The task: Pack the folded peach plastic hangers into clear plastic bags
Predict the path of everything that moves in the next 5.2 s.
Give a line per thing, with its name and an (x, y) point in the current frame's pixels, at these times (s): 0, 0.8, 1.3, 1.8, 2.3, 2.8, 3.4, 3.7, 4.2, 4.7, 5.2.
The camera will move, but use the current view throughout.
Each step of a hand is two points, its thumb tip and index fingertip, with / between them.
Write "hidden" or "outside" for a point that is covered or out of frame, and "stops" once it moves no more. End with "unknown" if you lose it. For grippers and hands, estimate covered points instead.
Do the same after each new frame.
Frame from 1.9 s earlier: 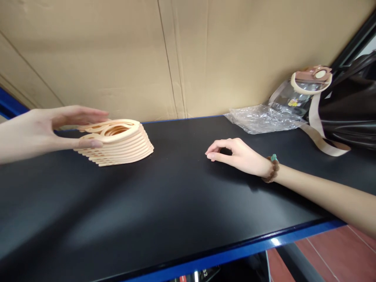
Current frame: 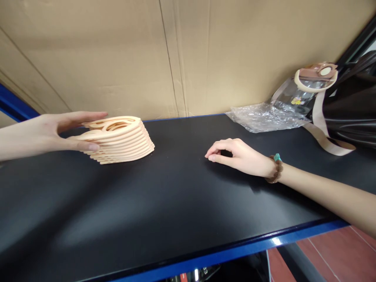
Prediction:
clear plastic bag: (267, 118) (267, 118) (267, 118) (267, 118) (269, 116) (269, 118) (185, 156) (200, 157) (204, 167) (207, 178) (206, 177)
left hand: (102, 144)/(102, 116) (87, 144)/(91, 110) (173, 165)/(187, 139) (198, 168)/(199, 156) (194, 168)/(197, 155) (194, 167)/(197, 156) (184, 158)/(186, 153) (190, 168)/(192, 153) (196, 191)/(195, 151) (193, 209)/(195, 152) (196, 176)/(188, 144)
right hand: (209, 159)/(207, 161) (209, 159)/(208, 162) (211, 154)/(210, 154) (241, 128)/(248, 120) (241, 128)/(244, 126) (257, 114)/(257, 123) (210, 166)/(194, 155) (228, 136)/(222, 139) (220, 151)/(217, 154) (216, 180)/(199, 152) (209, 202)/(189, 164)

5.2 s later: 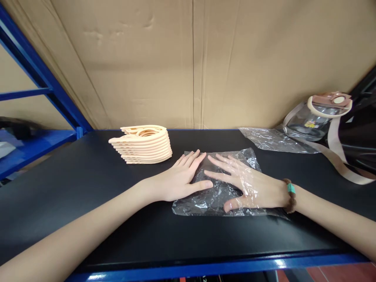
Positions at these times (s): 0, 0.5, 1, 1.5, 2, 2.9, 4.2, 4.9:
clear plastic bag: (228, 184) (223, 185) (210, 192) (210, 192) (210, 192) (214, 190) (215, 189) (216, 188)
folded peach plastic hanger: (140, 134) (140, 134) (140, 134) (138, 134) (223, 122) (226, 167) (200, 166) (195, 167)
left hand: (214, 184)/(205, 154) (208, 176)/(198, 157) (196, 174)/(191, 159) (195, 176)/(189, 159) (196, 176)/(191, 160) (197, 173)/(194, 159) (199, 180)/(199, 161) (190, 158)/(192, 129)
right hand: (224, 211)/(206, 172) (242, 138)/(233, 138) (136, 140)/(137, 112) (126, 147)/(124, 119) (214, 135)/(213, 111) (227, 179)/(225, 156) (222, 170)/(216, 154) (233, 162)/(227, 146)

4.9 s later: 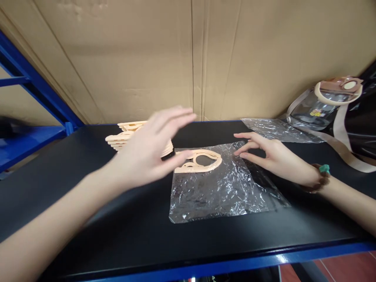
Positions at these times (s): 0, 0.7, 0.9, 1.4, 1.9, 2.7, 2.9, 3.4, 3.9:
folded peach plastic hanger: (134, 130) (139, 129) (139, 129) (139, 101) (239, 183) (267, 149) (264, 161) (246, 175) (243, 177)
left hand: (195, 151)/(195, 118) (131, 141)/(130, 121) (129, 140)/(131, 121) (139, 117)/(130, 91) (230, 212)/(227, 160) (187, 168)/(201, 149) (190, 169)/(204, 157) (195, 168)/(200, 175) (199, 196)/(210, 165)
right hand: (240, 155)/(232, 137) (241, 156)/(234, 139) (242, 154)/(235, 139) (251, 143)/(249, 121) (244, 203)/(250, 156) (267, 161)/(255, 127) (271, 175)/(249, 140) (253, 193)/(232, 149) (265, 189)/(240, 156)

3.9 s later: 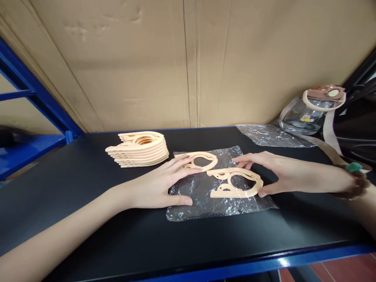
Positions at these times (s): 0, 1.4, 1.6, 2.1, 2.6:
folded peach plastic hanger: (236, 183) (202, 190) (202, 187) (201, 186) (201, 190)
left hand: (192, 202)/(203, 171) (199, 213)/(203, 169) (199, 209)/(203, 168) (199, 208)/(205, 168) (200, 215)/(204, 171)
right hand: (256, 194)/(232, 162) (233, 175)/(227, 150) (238, 157)/(236, 147) (234, 161)/(233, 158) (234, 182)/(219, 157)

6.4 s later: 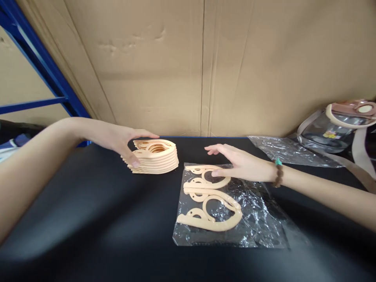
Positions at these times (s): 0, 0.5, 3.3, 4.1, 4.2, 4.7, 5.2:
folded peach plastic hanger: (152, 148) (154, 141) (265, 187) (250, 187) (243, 185) (228, 182) (217, 180)
left hand: (141, 159)/(154, 138) (147, 151)/(152, 135) (218, 224)/(212, 168) (214, 215)/(212, 170) (213, 214)/(213, 169) (202, 182)/(205, 160) (202, 184)/(208, 158)
right hand: (213, 175)/(205, 150) (240, 176)/(232, 149) (269, 197)/(246, 165) (255, 198)/(235, 169) (251, 196)/(236, 168) (249, 195)/(237, 160) (238, 189)/(230, 165)

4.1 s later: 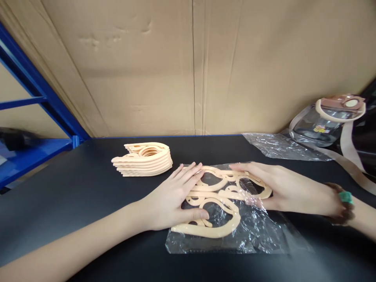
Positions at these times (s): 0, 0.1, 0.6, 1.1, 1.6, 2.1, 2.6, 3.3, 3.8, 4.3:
clear plastic bag: (230, 208) (230, 208) (230, 210) (231, 211) (228, 207) (230, 208) (229, 207) (227, 198) (221, 185) (218, 187)
folded peach plastic hanger: (209, 215) (209, 215) (209, 215) (209, 215) (209, 215) (209, 215) (209, 215) (206, 206) (202, 192) (202, 192)
folded peach plastic hanger: (245, 186) (238, 184) (223, 181) (212, 180) (209, 178) (209, 179) (209, 178) (204, 172) (200, 163) (200, 164)
left hand: (208, 217)/(206, 170) (207, 217)/(207, 169) (196, 183)/(198, 160) (195, 186)/(201, 158) (199, 185)/(203, 168) (199, 190)/(205, 167) (202, 198)/(210, 170) (207, 236)/(222, 182) (202, 213)/(214, 175) (140, 162)/(139, 141)
right hand: (250, 198)/(229, 168) (246, 195)/(230, 167) (244, 194)/(231, 159) (232, 189)/(224, 164) (233, 181)/(223, 167) (233, 182)/(225, 163) (237, 177)/(230, 164) (236, 182)/(225, 165) (237, 181)/(228, 159) (237, 182)/(226, 164)

